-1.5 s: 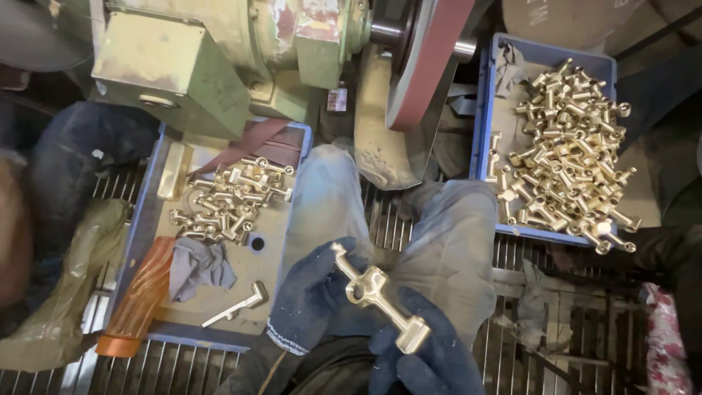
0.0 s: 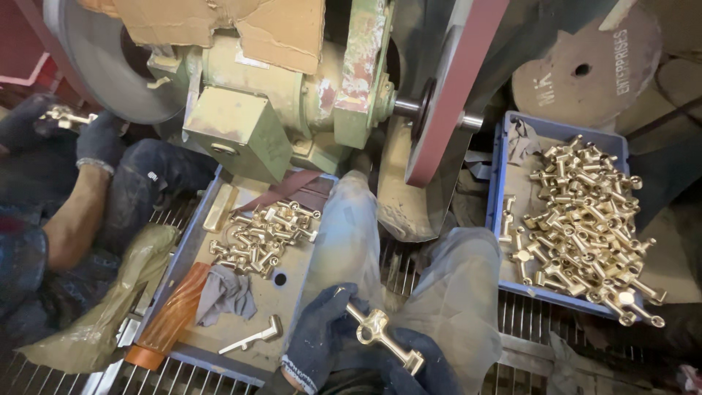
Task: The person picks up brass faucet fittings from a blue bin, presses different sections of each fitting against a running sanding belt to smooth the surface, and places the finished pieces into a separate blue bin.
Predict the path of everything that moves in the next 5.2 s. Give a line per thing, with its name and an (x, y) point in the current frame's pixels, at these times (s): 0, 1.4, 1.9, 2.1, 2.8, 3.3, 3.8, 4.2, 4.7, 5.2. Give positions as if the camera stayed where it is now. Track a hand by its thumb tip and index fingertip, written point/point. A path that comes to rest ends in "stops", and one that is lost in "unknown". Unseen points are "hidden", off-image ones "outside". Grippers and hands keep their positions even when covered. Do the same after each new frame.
brass faucet fitting: (378, 330) (384, 324) (384, 325) (386, 325) (389, 329) (397, 324) (401, 327) stops
left hand: (340, 298)/(355, 291) (353, 291)/(364, 288) (354, 292)/(364, 287) (356, 291)/(366, 286) (360, 293)/(368, 288) (367, 293)/(375, 288) (369, 297)/(377, 292) stops
right hand: (397, 370)/(400, 340) (401, 367)/(400, 334) (401, 364)/(399, 330) (402, 364)/(400, 330) (402, 364)/(401, 333) (412, 358)/(407, 327) (417, 360)/(412, 330) (420, 358)/(414, 333) stops

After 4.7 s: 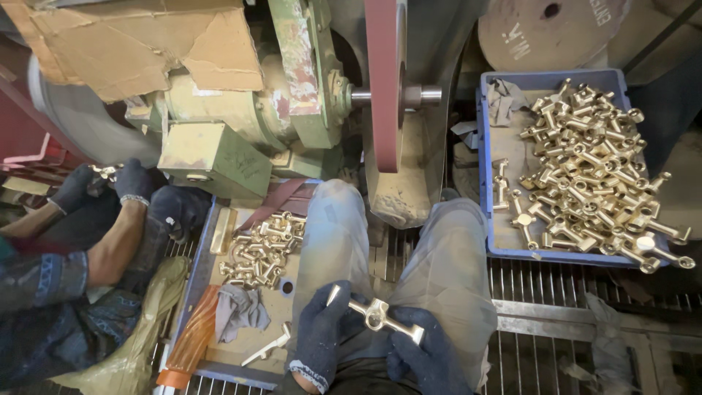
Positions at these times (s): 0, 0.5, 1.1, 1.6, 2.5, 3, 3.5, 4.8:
brass faucet fitting: (378, 315) (378, 315) (374, 318) (341, 283) (233, 291) (242, 267) (229, 263) (250, 263)
left hand: (341, 292)/(350, 287) (340, 293)/(350, 287) (339, 292)/(350, 284) (315, 274)/(330, 264) (223, 259)/(236, 251) (235, 249)/(239, 252) (231, 255)/(232, 252) (251, 263)/(250, 260)
right hand: (398, 338)/(395, 319) (398, 339)/(395, 317) (396, 342)/(392, 323) (359, 316)/(358, 318) (365, 312)/(359, 288) (355, 305)/(352, 285) (355, 300)/(354, 282) (347, 292)/(343, 281)

